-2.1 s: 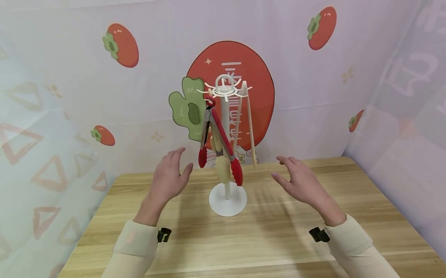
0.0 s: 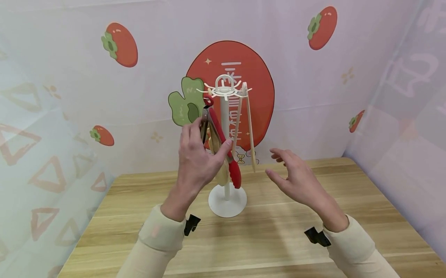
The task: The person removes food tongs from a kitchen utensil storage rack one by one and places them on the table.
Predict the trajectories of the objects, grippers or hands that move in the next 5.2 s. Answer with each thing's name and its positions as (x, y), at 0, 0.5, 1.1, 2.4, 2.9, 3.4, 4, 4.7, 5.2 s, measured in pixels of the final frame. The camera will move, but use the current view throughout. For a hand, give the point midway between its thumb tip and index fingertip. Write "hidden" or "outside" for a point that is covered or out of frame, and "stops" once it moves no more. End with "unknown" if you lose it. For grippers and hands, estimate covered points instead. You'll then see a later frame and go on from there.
red-tipped steel tongs: (220, 134) (210, 134) (196, 144) (173, 166) (168, 175) (163, 183) (159, 188) (158, 194) (158, 200)
left hand: (213, 128) (204, 130) (189, 140) (164, 161) (157, 169) (153, 176) (148, 181) (146, 186) (148, 194)
right hand: (266, 162) (264, 155) (258, 152) (252, 150) (251, 149) (250, 149) (246, 147) (242, 141) (242, 140)

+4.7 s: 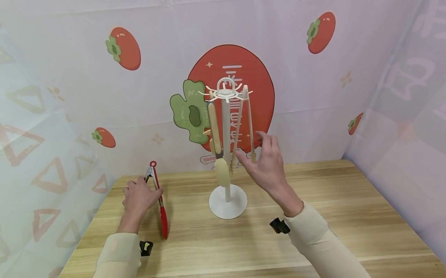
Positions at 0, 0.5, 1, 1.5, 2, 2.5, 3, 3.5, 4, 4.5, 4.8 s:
red-tipped steel tongs: (160, 195) (160, 200) (160, 206) (160, 209) (160, 211) (160, 211) (136, 212) stops
left hand: (148, 187) (149, 195) (151, 201) (152, 203) (152, 205) (153, 202) (154, 194) (161, 185) (169, 182) (180, 180) (185, 182)

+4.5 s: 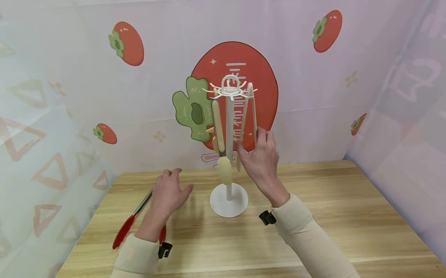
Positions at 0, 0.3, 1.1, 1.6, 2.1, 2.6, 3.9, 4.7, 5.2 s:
beige plastic tongs: (254, 127) (256, 126) (268, 127) (279, 138) (292, 153) (302, 164) (313, 181) (311, 188) (310, 193)
left hand: (181, 178) (187, 180) (195, 187) (199, 187) (206, 193) (211, 196) (218, 197) (209, 186) (206, 182)
right hand: (243, 135) (245, 133) (257, 134) (270, 147) (283, 160) (293, 172) (307, 186) (305, 192) (305, 196)

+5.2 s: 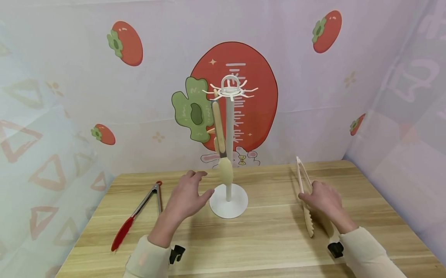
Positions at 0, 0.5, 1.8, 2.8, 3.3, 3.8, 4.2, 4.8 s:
beige plastic tongs: (310, 193) (310, 198) (311, 202) (317, 203) stops
cream-tipped steel tongs: (220, 139) (220, 139) (220, 139) (220, 139) (220, 139) (221, 139) (218, 139) (207, 138)
left hand: (206, 183) (204, 176) (201, 150) (213, 134) (219, 134) (219, 134) (216, 134) (204, 135)
right hand: (304, 196) (304, 200) (305, 200) (294, 192) (289, 195) (287, 194) (284, 194) (277, 197)

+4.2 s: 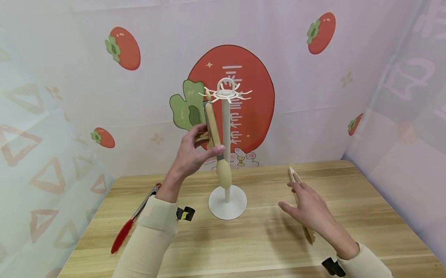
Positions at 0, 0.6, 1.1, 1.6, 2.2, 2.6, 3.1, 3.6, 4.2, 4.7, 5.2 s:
cream-tipped steel tongs: (216, 141) (204, 140) (198, 149) (198, 163) (199, 173) (199, 183) (200, 192) (202, 196) (203, 200) (202, 204) (202, 207)
left hand: (213, 136) (202, 137) (194, 148) (192, 161) (190, 171) (190, 181) (189, 191) (191, 196) (192, 198) (190, 202) (189, 205)
right hand: (282, 194) (275, 198) (270, 201) (266, 206) (261, 212) (259, 215) (256, 220) (259, 221) (262, 224) stops

